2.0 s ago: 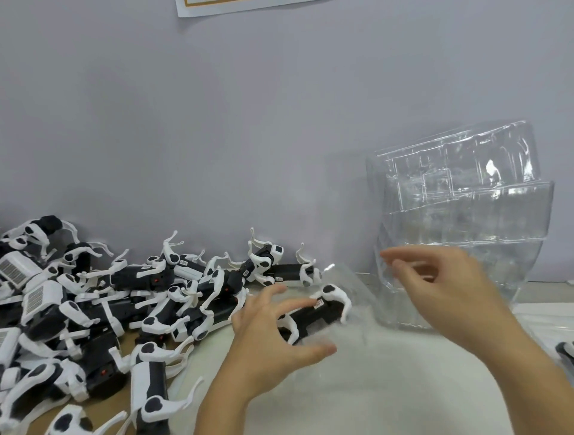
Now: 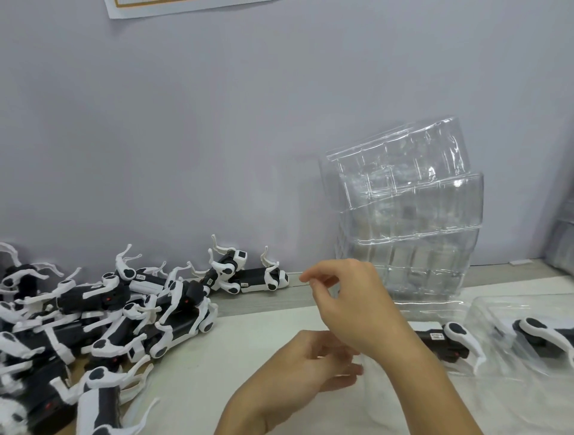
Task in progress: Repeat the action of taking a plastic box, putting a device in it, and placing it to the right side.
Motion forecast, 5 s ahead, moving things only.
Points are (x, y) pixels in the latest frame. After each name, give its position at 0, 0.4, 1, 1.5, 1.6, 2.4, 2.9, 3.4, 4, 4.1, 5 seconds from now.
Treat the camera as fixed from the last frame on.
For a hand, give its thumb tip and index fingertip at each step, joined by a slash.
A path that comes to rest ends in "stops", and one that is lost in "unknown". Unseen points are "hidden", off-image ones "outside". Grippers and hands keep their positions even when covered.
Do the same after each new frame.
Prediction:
clear plastic tray: (422, 363) (444, 353) (484, 335) stops
black and white robot dog: (435, 343) (461, 340) (508, 336) stops
clear plastic tray: (396, 161) (396, 161) (396, 161) (409, 134) (382, 120) (266, 303) (269, 347) (273, 347) (273, 347) (272, 348) (282, 361)
black and white robot dog: (260, 279) (260, 279) (260, 279) (260, 279) (260, 279) (260, 279) (260, 279) (249, 281) (283, 265) (287, 256) (263, 193)
black and white robot dog: (224, 267) (224, 267) (224, 267) (224, 267) (224, 267) (224, 267) (224, 267) (224, 267) (233, 281) (240, 277) (232, 298)
right hand: (312, 276)/(296, 279) (328, 263)/(309, 263) (378, 227)/(360, 223) (375, 237)/(360, 233) (373, 238)/(357, 233) (311, 294)/(307, 270) (321, 311)/(329, 327) (255, 270)/(269, 259) (280, 247)/(279, 243) (285, 233)/(282, 229) (270, 166)/(258, 162)

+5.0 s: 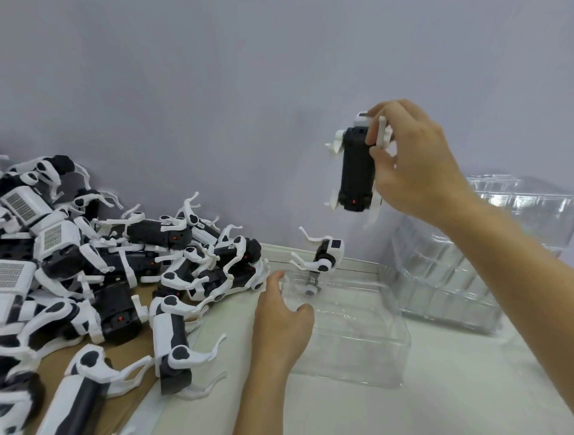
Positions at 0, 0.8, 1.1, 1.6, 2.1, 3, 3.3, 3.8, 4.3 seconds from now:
clear plastic tray: (345, 330) (350, 343) (350, 343) (350, 343) (350, 343) (352, 342) (340, 345) stops
black and white robot dog: (358, 169) (361, 229) (327, 243) (331, 253) (370, 247) (337, 304) (324, 309) (324, 311) (324, 316)
left hand: (303, 303)/(292, 268) (297, 253)/(291, 240) (336, 266)/(316, 213) (334, 264)/(319, 240) (304, 259)/(296, 234) (300, 302)/(304, 271) (289, 291)/(291, 278) (293, 294)/(292, 283) (298, 308)/(294, 286)
right hand: (382, 143)/(371, 136) (383, 208)/(372, 199) (358, 228)/(343, 233) (342, 261)/(326, 225) (368, 259)/(375, 237) (344, 309)/(331, 291) (330, 312)/(315, 287) (332, 314)/(316, 297) (335, 316)/(321, 294)

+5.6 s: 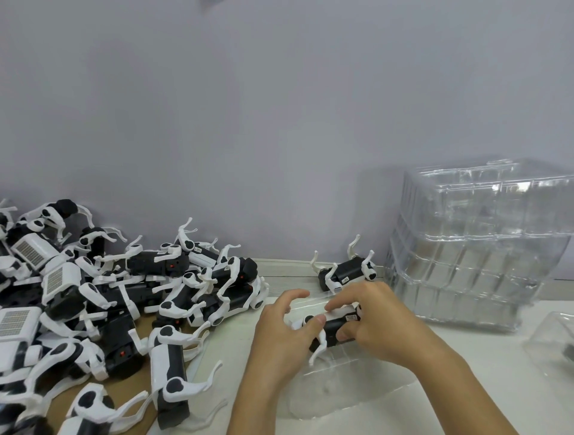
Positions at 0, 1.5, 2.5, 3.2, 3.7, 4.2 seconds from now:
left hand: (323, 308)/(315, 287) (328, 314)/(316, 288) (289, 298)/(299, 288) (291, 299)/(301, 288) (301, 302)/(302, 289) (334, 308)/(341, 287)
right hand: (336, 331)/(322, 305) (380, 318)/(374, 310) (305, 316)/(298, 308) (313, 316)/(308, 320) (354, 310)/(354, 310) (348, 298)/(340, 270)

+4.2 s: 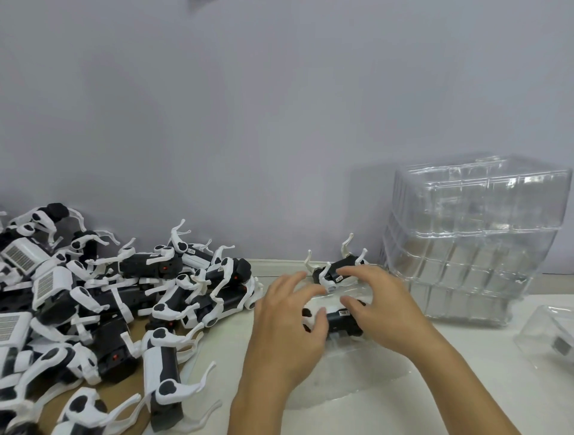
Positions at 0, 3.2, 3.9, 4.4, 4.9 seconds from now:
clear plastic tray: (343, 348) (270, 267) (263, 268) (264, 268) (302, 299)
black and white robot dog: (335, 323) (282, 257) (276, 257) (273, 257) (302, 297)
left hand: (327, 306)/(333, 285) (257, 247)/(298, 246) (236, 270)/(277, 261) (237, 260)/(278, 252) (336, 324)/(294, 271)
right hand: (341, 296)/(333, 268) (310, 281)/(319, 231) (293, 300)/(292, 279) (314, 273)/(308, 262) (369, 247)/(355, 236)

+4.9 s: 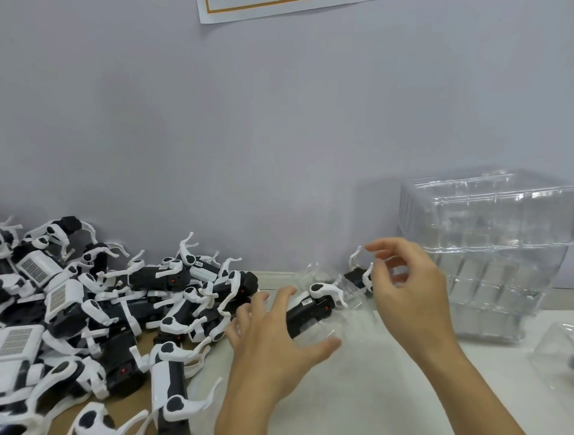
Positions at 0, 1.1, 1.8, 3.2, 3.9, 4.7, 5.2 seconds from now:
clear plastic tray: (309, 314) (342, 367) (347, 360) (426, 401) (513, 387) hidden hidden
black and white robot dog: (309, 312) (333, 344) (338, 341) (415, 375) (514, 361) hidden hidden
left hand: (344, 341)/(301, 285) (275, 302)/(279, 289) (280, 314)/(289, 306) (349, 330)/(335, 367) (413, 376)/(421, 371) unknown
right hand: (376, 262)/(362, 251) (337, 320)/(328, 304) (305, 341)/(305, 345) (351, 286)/(332, 274) (370, 264)/(348, 255) (459, 261)/(444, 263) (461, 251)/(452, 252)

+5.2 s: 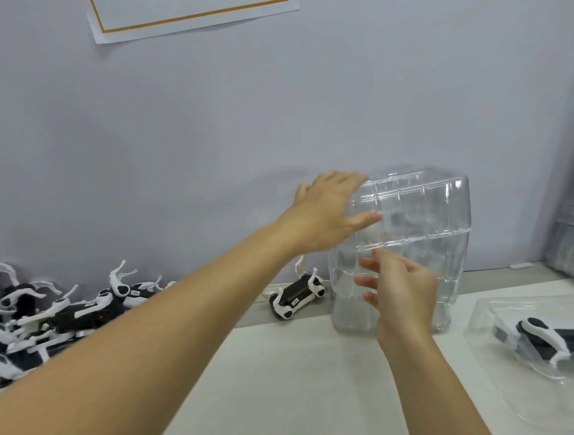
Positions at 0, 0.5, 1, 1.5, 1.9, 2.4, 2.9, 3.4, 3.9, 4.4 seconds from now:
clear plastic tray: (404, 206) (414, 195) (413, 202) (406, 192) (328, 102) (250, 293) (243, 308) (246, 364) (267, 396) (266, 390)
left hand: (374, 212)/(365, 182) (367, 200)/(364, 195) (368, 204)/(365, 202) (356, 195)/(353, 193) (277, 139)/(280, 135) (221, 332)/(226, 319) (223, 366)/(227, 351) (193, 325)/(182, 310) (209, 360)/(208, 333) (204, 351)/(200, 329)
right hand: (378, 252)/(369, 254) (367, 241)/(365, 245) (362, 243)/(359, 238) (367, 246)/(360, 248) (370, 245)/(361, 251) (367, 246)/(354, 262) (285, 272)/(294, 311) (297, 334)/(302, 329) (276, 285)/(281, 268) (272, 294)/(272, 304)

